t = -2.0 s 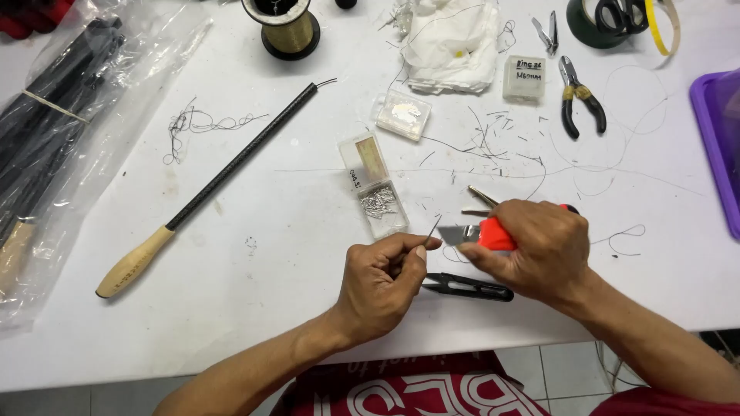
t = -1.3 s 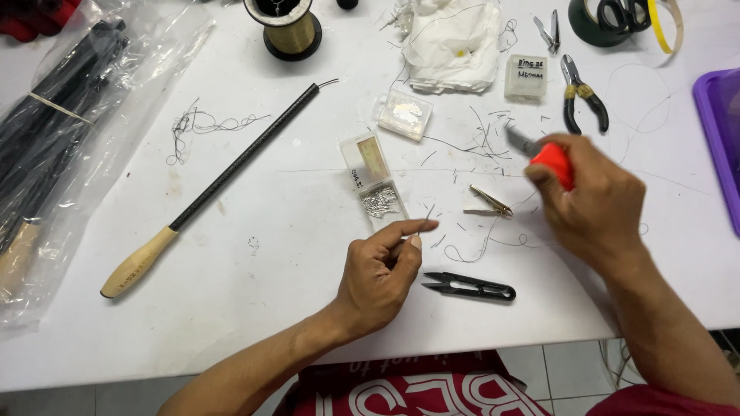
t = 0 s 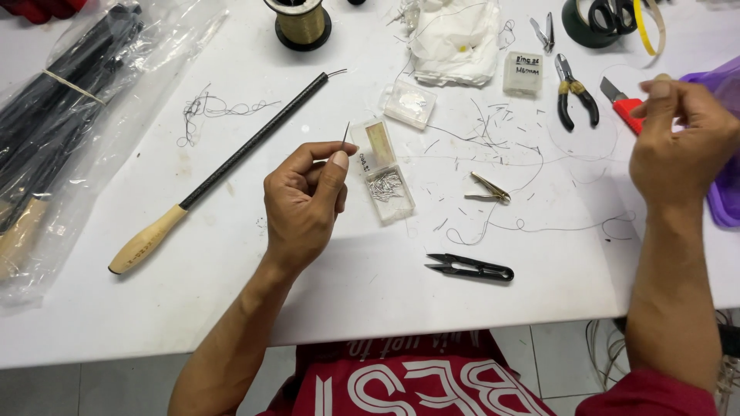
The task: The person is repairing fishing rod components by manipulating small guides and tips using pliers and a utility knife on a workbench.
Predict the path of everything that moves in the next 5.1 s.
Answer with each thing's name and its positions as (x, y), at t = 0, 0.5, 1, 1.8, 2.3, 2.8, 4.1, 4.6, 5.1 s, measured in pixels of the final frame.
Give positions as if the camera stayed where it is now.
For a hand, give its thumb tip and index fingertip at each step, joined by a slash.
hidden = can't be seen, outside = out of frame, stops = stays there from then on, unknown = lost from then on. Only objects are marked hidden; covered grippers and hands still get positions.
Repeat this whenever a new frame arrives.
red utility knife: (642, 118) (657, 131) stops
thin fishing rod tip: (343, 142) (360, 151) (361, 150) (358, 148) (362, 146) (368, 155) (431, 163) (410, 166) (415, 172)
large black combination pliers: hidden hidden hidden hidden hidden hidden (496, 169) (483, 182) (487, 194)
left hand: (342, 157)/(355, 156) (355, 164)/(368, 159) (357, 165)/(368, 161) (355, 162)/(366, 158) (359, 163)/(372, 155) (365, 170)/(378, 161) (419, 175)/(435, 166) (403, 184)/(409, 174) (405, 189)/(414, 179)

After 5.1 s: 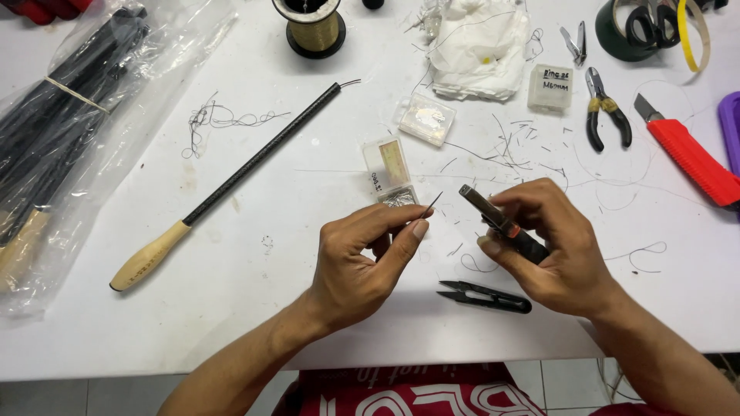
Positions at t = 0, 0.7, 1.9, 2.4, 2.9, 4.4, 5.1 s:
thin fishing rod tip: (430, 207) (437, 211) (444, 222) (452, 228) (455, 232) (458, 227) (461, 237)
large black combination pliers: (506, 228) (512, 228) (521, 233) (508, 240) (508, 244) (510, 237) (510, 248)
left hand: (419, 226)/(429, 214) (424, 234)/(431, 219) (430, 244)/(440, 227) (437, 248)/(447, 229) (441, 256)/(449, 234) (443, 254)/(450, 229) (445, 267)/(452, 240)
right hand: (486, 242)/(496, 208) (492, 251)/(488, 246) (494, 239)/(531, 255) (481, 252)/(507, 251) (482, 248)/(520, 255) (484, 251)/(503, 245) (478, 256)/(502, 246)

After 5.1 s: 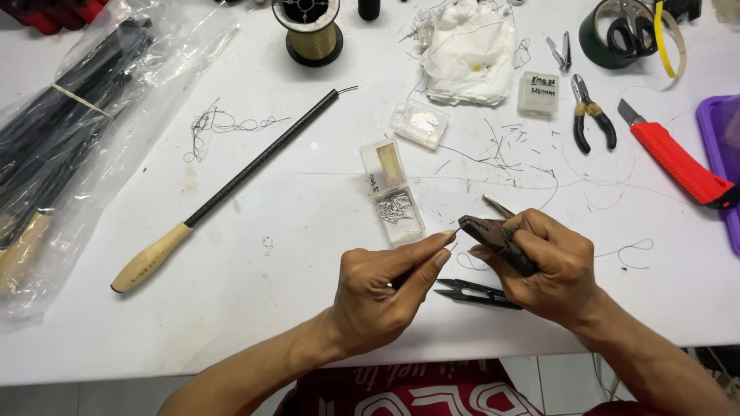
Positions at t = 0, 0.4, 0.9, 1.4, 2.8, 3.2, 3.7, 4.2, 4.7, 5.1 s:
large black combination pliers: (503, 244) (514, 231) (499, 242) (500, 248) (506, 250) (514, 235) (506, 246) (511, 240) (508, 249) (512, 241)
left hand: (441, 260)/(448, 234) (435, 254)/(446, 230) (438, 256)/(450, 229) (439, 261)/(448, 235) (443, 266)/(460, 244) (436, 259)/(454, 236) (442, 264)/(455, 239) (440, 259)/(451, 232) (439, 265)/(459, 244) (437, 263)/(456, 242)
right hand: (472, 252)/(495, 243) (488, 241)/(496, 231) (478, 259)/(489, 264) (471, 257)/(485, 243) (476, 261)/(500, 259) (491, 252)/(520, 263) (478, 256)/(498, 249) (489, 258)/(511, 260) (489, 272)/(518, 277) (490, 262)/(510, 261)

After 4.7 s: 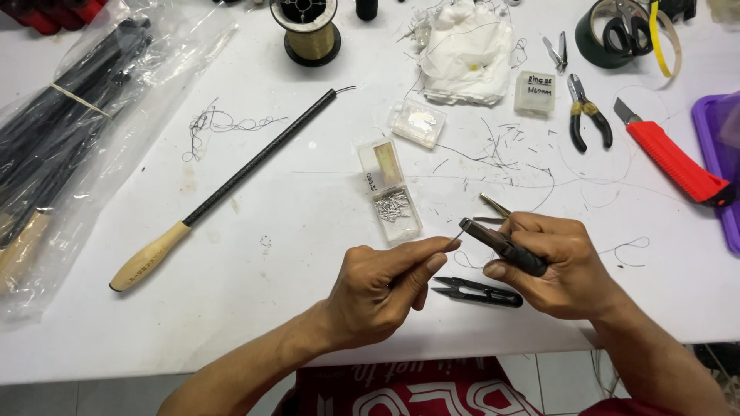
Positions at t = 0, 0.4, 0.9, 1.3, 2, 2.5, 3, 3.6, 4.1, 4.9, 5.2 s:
thin fishing rod tip: (452, 240) (449, 237) (447, 240) (444, 235) (423, 261) (423, 262) (427, 278) (366, 367) stops
large black combination pliers: (505, 246) (509, 240) (507, 237) (508, 231) (506, 228) (502, 228) (500, 229) (499, 225) (501, 225) (481, 259) (488, 258)
left hand: (436, 262)/(456, 241) (434, 260)/(453, 239) (432, 259)/(453, 242) (428, 256)/(452, 240) (418, 227)/(424, 227) (421, 229)/(427, 203) (426, 235)/(407, 165) (428, 241)/(432, 238) (345, 210)/(367, 214) (340, 207)/(362, 230) (338, 208)/(364, 217)
right hand: (486, 269)/(515, 274) (488, 259)/(507, 258) (480, 255)/(507, 251) (486, 248)/(511, 250) (483, 242)/(519, 253) (481, 244)/(515, 253) (479, 245)/(501, 246) (480, 244)/(510, 250) (479, 239)/(510, 247) (480, 286)/(493, 268) (430, 379)/(441, 361)

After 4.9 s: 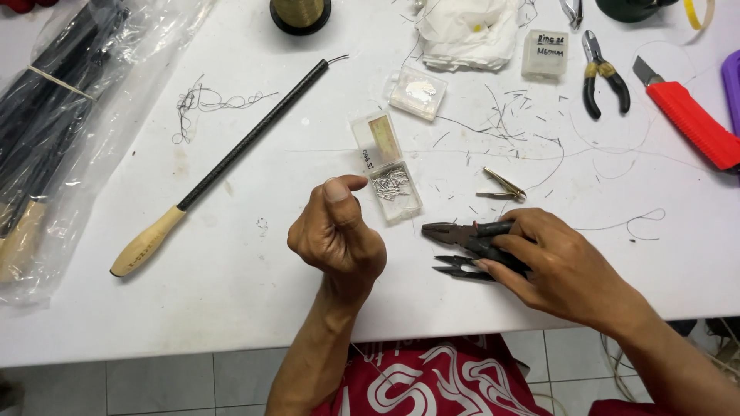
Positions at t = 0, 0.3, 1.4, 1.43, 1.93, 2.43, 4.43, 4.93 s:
thin fishing rod tip: (361, 352) (361, 352) (381, 336) (384, 326) (411, 266) (400, 236) (397, 170) (368, 193)
large black combination pliers: (483, 239) (489, 239) (489, 239) (489, 239) (502, 238) (493, 237) hidden hidden
left hand: (330, 188)/(356, 211) (328, 189)/(358, 197) (369, 252)/(372, 220) (398, 273)/(391, 233) (375, 274)/(391, 275) (382, 258)/(388, 248) (378, 199)/(385, 189) (371, 182)/(370, 185)
right hand: (485, 264)/(498, 245) (432, 360)/(443, 342) (401, 362)/(383, 363) (408, 355)/(391, 359) (496, 274)/(504, 232) (510, 270)/(513, 225) unknown

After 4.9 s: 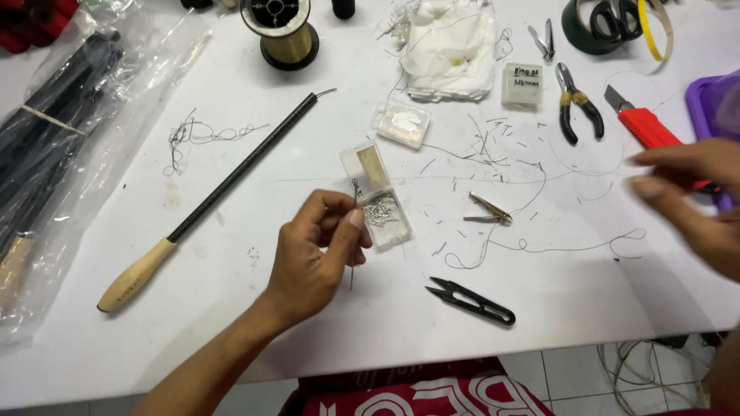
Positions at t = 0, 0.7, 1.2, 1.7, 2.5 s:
thin fishing rod tip: (354, 231) (396, 232) (406, 230) (381, 243) (335, 199)
left hand: (358, 217)/(357, 219) (362, 212)/(354, 212) (342, 230)/(346, 234) (353, 243)/(334, 194) (332, 201)/(341, 199)
right hand: (636, 184)/(635, 161) (429, 254)/(428, 257) (472, 236)/(469, 236) (426, 212)/(433, 219) (384, 221)/(384, 205)

